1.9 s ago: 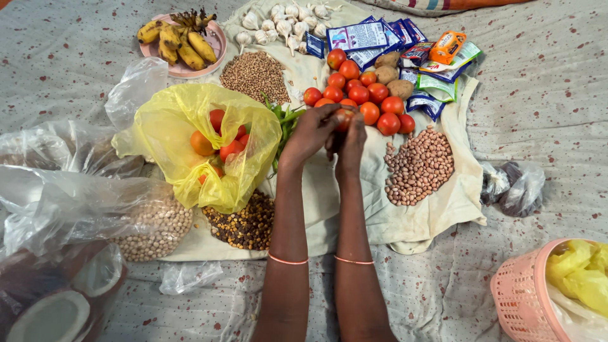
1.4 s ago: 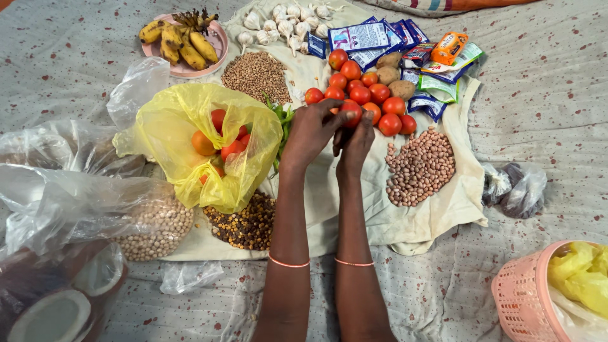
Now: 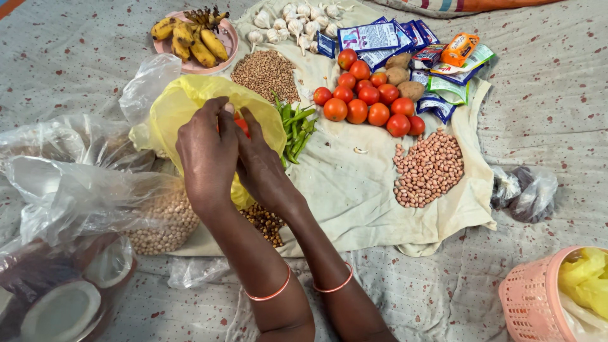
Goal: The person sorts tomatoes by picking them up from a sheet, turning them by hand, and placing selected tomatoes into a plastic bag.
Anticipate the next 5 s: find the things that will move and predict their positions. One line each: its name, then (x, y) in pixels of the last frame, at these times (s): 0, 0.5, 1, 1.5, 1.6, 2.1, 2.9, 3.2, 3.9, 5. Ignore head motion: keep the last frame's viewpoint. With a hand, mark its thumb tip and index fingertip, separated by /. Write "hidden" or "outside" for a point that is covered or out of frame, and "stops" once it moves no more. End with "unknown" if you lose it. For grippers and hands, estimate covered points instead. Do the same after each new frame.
red oval tomato: (240, 126) (231, 140) (221, 155) stops
round red tomato: (398, 124) (398, 124) (398, 124) (405, 121) (404, 119) (400, 120) (421, 123) (425, 130) (404, 118) (401, 116)
left hand: (226, 106)/(223, 104) (266, 99)/(252, 82) (366, 103)/(359, 66) (399, 100)/(402, 91) (397, 110)/(404, 102) (384, 115)/(393, 111) (411, 121)/(419, 110) (431, 147)/(441, 116) (390, 99)/(403, 104) (387, 102)/(396, 102)
right hand: (238, 159)/(229, 117) (256, 138)/(253, 99) (346, 95)/(350, 68) (417, 116)/(419, 95) (414, 124)/(414, 103) (407, 134)/(407, 110) (421, 120)/(425, 118) (451, 119)/(431, 120) (414, 116)/(404, 111) (390, 127)/(412, 99)

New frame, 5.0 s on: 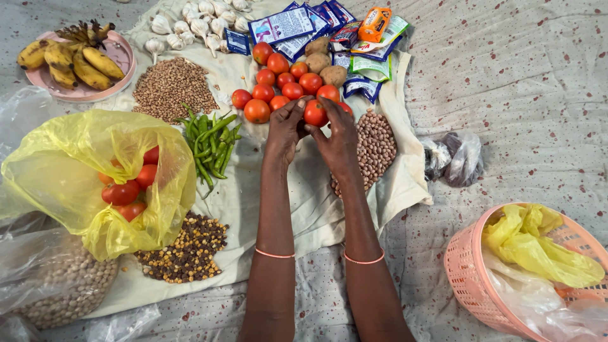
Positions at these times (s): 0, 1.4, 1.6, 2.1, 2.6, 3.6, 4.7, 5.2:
round red tomato: (316, 113) (335, 112) (328, 111) (296, 118) (225, 146) (148, 190) hidden hidden
yellow plastic bag of tomatoes: (100, 181) (100, 181) (100, 181) (100, 181) (100, 181) (116, 169) (103, 184) (103, 184)
left hand: (300, 101)/(311, 98) (329, 114)/(330, 97) (321, 104)/(329, 95) (287, 95)/(284, 119) (208, 125)/(210, 146) (92, 148)/(101, 136) (175, 119)/(169, 107) (283, 105)/(284, 93)
right hand: (306, 127)/(321, 95) (339, 107)/(333, 99) (325, 110)/(330, 96) (286, 126)/(302, 95) (227, 155)/(228, 121) (170, 195)/(156, 186) (216, 149)/(197, 127) (321, 109)/(314, 91)

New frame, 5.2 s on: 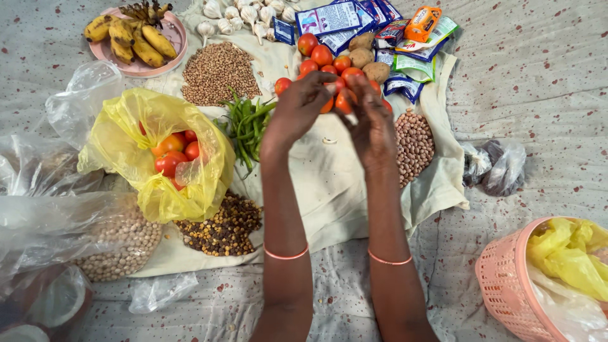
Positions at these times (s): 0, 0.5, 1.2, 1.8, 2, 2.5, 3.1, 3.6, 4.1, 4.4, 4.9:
small red tomato: (387, 107) (379, 107) (384, 96) (375, 98) (370, 98) (366, 99) hidden hidden hidden hidden (324, 107)
left hand: (330, 91)/(331, 79) (369, 100)/(372, 93) (368, 109)/(376, 89) (382, 109)/(382, 85) (376, 98)/(378, 80) (356, 90)/(366, 79) (359, 88)/(361, 95) (376, 96)/(371, 96) (354, 102)/(352, 82) (346, 109)/(339, 79) (333, 114)/(322, 101)
right hand: (367, 98)/(360, 79) (389, 104)/(391, 90) (399, 85)/(385, 86) (395, 93)/(371, 102) (387, 91)/(367, 99) (352, 106)/(363, 84) (356, 110)/(365, 93) (381, 96)/(364, 106) (348, 106)/(350, 91) (331, 118)/(341, 94) (324, 123)/(328, 103)

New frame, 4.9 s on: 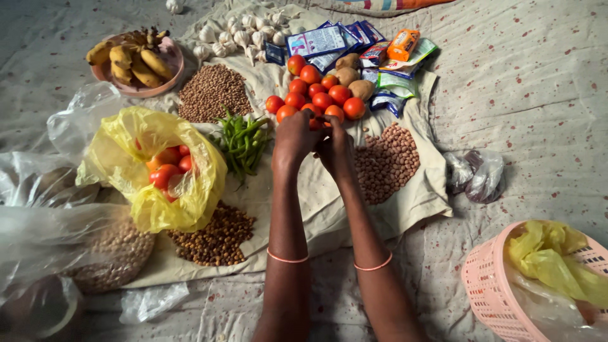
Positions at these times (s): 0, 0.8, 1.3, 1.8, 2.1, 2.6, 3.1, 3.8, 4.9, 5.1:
small red tomato: (314, 123) (241, 140) (184, 146) (179, 144) (179, 144) (179, 144) (179, 144) (199, 151) hidden hidden
yellow plastic bag of tomatoes: (156, 168) (156, 168) (157, 164) (169, 162) (173, 156) (168, 176) (169, 168) (175, 158) (182, 156) (182, 156)
left hand: (323, 129)/(313, 117) (221, 130)/(220, 125) (128, 151)/(135, 138) (134, 121)/(128, 97) (168, 129)/(161, 113) (125, 114)/(109, 86) (149, 137)/(160, 127) (144, 126)/(148, 120) (238, 116)/(242, 107) (265, 122)/(268, 110)
right hand: (315, 138)/(319, 119) (245, 143)/(246, 128) (191, 162)/(197, 133) (212, 158)/(207, 139) (229, 154)/(224, 137) (244, 153)/(239, 139) (254, 168)/(257, 161) (192, 153)/(192, 142) (304, 134)/(300, 126) (327, 131)/(324, 124)

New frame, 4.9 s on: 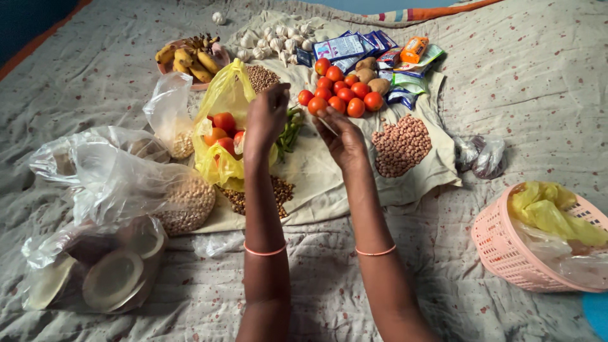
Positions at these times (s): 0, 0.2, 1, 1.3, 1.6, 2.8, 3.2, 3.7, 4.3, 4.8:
large orange-red tomato: (317, 105) (317, 105) (317, 105) (317, 105) (317, 105) (323, 109) (334, 123) (333, 130) (334, 134) (325, 126)
left hand: (286, 93)/(287, 88) (305, 98)/(307, 91) (320, 113)/(321, 105) (317, 116)/(318, 107) (316, 121)/(313, 109) (331, 115)/(314, 102) (320, 111)/(320, 109) (321, 112)/(319, 111) (326, 112)/(322, 112) (343, 124)/(336, 119)
right hand: (332, 113)/(328, 108) (350, 112)/(348, 107) (354, 119)/(348, 115) (355, 118)/(346, 114) (360, 121)/(343, 114) (350, 127)/(334, 119) (349, 124)/(340, 115) (328, 131)/(336, 119) (344, 128)/(343, 125) (344, 131)/(335, 124)

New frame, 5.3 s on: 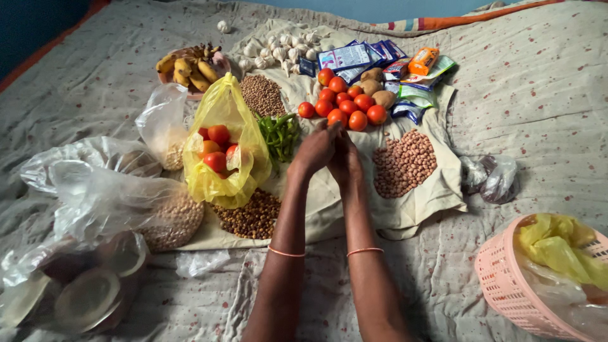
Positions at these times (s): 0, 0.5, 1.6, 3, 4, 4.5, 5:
large orange-red tomato: (314, 126) (302, 114) (232, 134) stops
left hand: (330, 139)/(340, 121) (255, 126)/(262, 128) (271, 144)/(274, 141) (316, 123)/(314, 113) (346, 139)/(347, 128) (335, 135)/(339, 128) (335, 133)/(339, 124)
right hand: (342, 131)/(336, 121) (322, 114)/(311, 106) (266, 134)/(259, 104) (345, 110)/(335, 97) (372, 132)/(372, 127) (347, 135)/(358, 115) (367, 122)/(369, 115)

